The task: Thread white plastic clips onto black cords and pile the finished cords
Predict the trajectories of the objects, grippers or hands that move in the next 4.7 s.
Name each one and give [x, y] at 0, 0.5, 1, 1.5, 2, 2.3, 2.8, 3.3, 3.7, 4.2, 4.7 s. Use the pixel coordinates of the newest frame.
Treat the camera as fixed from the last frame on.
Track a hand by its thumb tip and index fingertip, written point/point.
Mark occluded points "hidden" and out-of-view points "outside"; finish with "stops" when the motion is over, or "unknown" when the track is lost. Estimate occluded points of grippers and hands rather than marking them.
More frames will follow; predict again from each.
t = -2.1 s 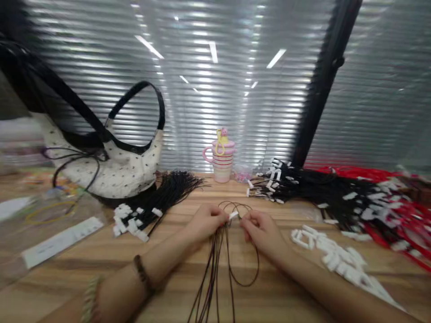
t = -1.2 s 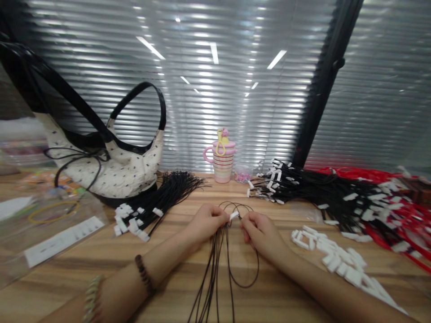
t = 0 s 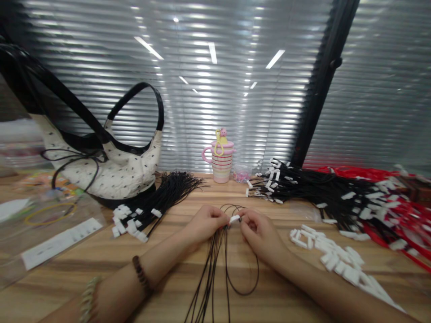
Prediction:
black cord bundle with white clip: [220, 242] [219, 243] [219, 243] [218, 244] [219, 244] [219, 243] [219, 243] [219, 242] [219, 240] [214, 228] [226, 239]
right hand: [243, 225]/[245, 233] [244, 224]/[246, 231] [243, 224]/[245, 232] [243, 225]/[244, 231] [242, 226]/[245, 233] [242, 227]/[244, 233] [242, 225]/[245, 232] [245, 219]/[245, 213] [234, 243]/[238, 252] [241, 224]/[232, 233] [257, 204]/[247, 209]

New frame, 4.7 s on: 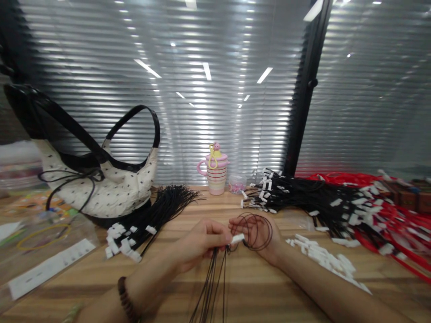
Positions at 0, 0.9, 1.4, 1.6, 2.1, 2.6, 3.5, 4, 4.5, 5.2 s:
black cord bundle with white clip: [220, 253] [216, 246] [216, 244] [216, 242] [215, 247] [215, 247] [215, 251] stops
left hand: [235, 238]/[233, 247] [227, 226]/[222, 235] [226, 224]/[223, 234] [226, 224]/[225, 234] [227, 226]/[227, 235] [225, 226]/[225, 235] [226, 226]/[224, 236] [227, 228]/[226, 238] [228, 231]/[226, 239] [225, 228]/[224, 237]
right hand: [250, 216]/[241, 222] [222, 249]/[217, 257] [230, 241]/[229, 243] [240, 227]/[238, 229] [284, 166]/[275, 168] [235, 219]/[237, 229] [236, 231]/[240, 240] [238, 234]/[241, 244] [238, 237]/[231, 236] [238, 236]/[235, 238]

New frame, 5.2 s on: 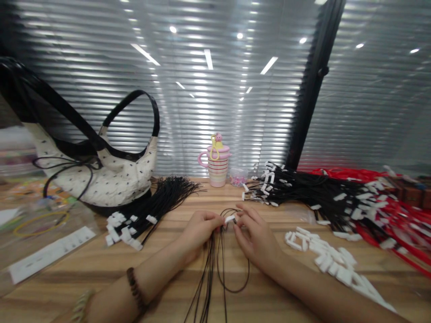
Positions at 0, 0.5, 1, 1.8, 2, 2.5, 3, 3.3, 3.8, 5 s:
black cord bundle with white clip: [215, 242] [213, 231] [227, 245] [215, 241] [215, 240] [212, 243] stops
left hand: [227, 219]/[226, 228] [223, 211]/[222, 216] [241, 238]/[236, 246] [230, 221]/[228, 229] [229, 220]/[225, 231] [228, 219]/[226, 229] [229, 219]/[224, 231] [229, 219]/[225, 230] [231, 220]/[224, 232] [228, 223]/[226, 232]
right hand: [239, 228]/[236, 229] [239, 221]/[235, 224] [244, 209]/[244, 216] [226, 250]/[225, 250] [231, 244]/[229, 241] [279, 172]/[272, 171] [253, 192]/[250, 197] [238, 231]/[240, 240] stops

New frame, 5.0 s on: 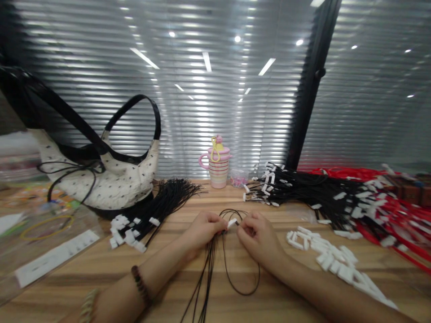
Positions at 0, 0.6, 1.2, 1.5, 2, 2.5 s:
black cord bundle with white clip: [216, 244] [216, 245] [214, 238] [213, 237] [209, 232] [226, 244]
left hand: [230, 223]/[228, 232] [232, 225]/[230, 234] [225, 215]/[223, 223] [225, 214]/[223, 221] [216, 203]/[214, 206] [242, 234]/[240, 244]
right hand: [241, 228]/[244, 238] [242, 232]/[241, 238] [238, 224]/[237, 230] [239, 220]/[238, 230] [233, 227]/[238, 236] [255, 205]/[246, 207]

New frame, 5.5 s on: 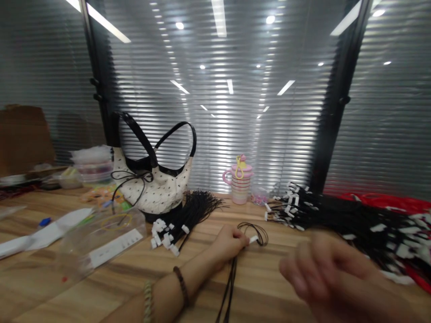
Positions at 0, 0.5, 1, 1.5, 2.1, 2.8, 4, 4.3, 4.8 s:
right hand: [284, 257]/[284, 266] [260, 267]/[250, 266] [247, 259]/[246, 272] [240, 248]/[240, 262] [241, 252]/[237, 261] [240, 247]/[239, 262] [243, 259]/[239, 259] [244, 258]/[241, 258] [242, 252]/[239, 258]

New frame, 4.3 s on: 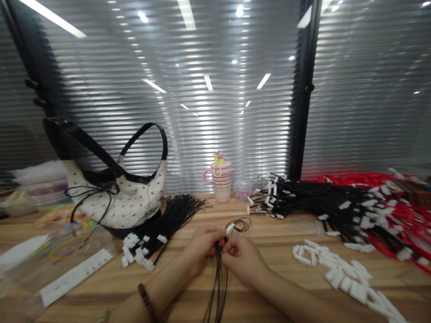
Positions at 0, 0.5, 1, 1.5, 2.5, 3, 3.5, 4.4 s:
black cord bundle with white clip: [220, 253] [219, 253] [219, 253] [219, 252] [223, 255] [219, 243] [223, 250] [221, 248]
left hand: [230, 232]/[228, 239] [230, 232]/[228, 239] [229, 232]/[230, 239] [229, 230]/[229, 239] [229, 231]/[228, 241] [224, 226]/[223, 232] [222, 227]/[223, 232] [221, 226]/[221, 229]
right hand: [225, 258]/[222, 258] [221, 253]/[219, 259] [224, 256]/[220, 264] [221, 247]/[217, 260] [225, 255]/[223, 255] [226, 259]/[224, 256] [252, 253]/[248, 245] [302, 194]/[298, 199]

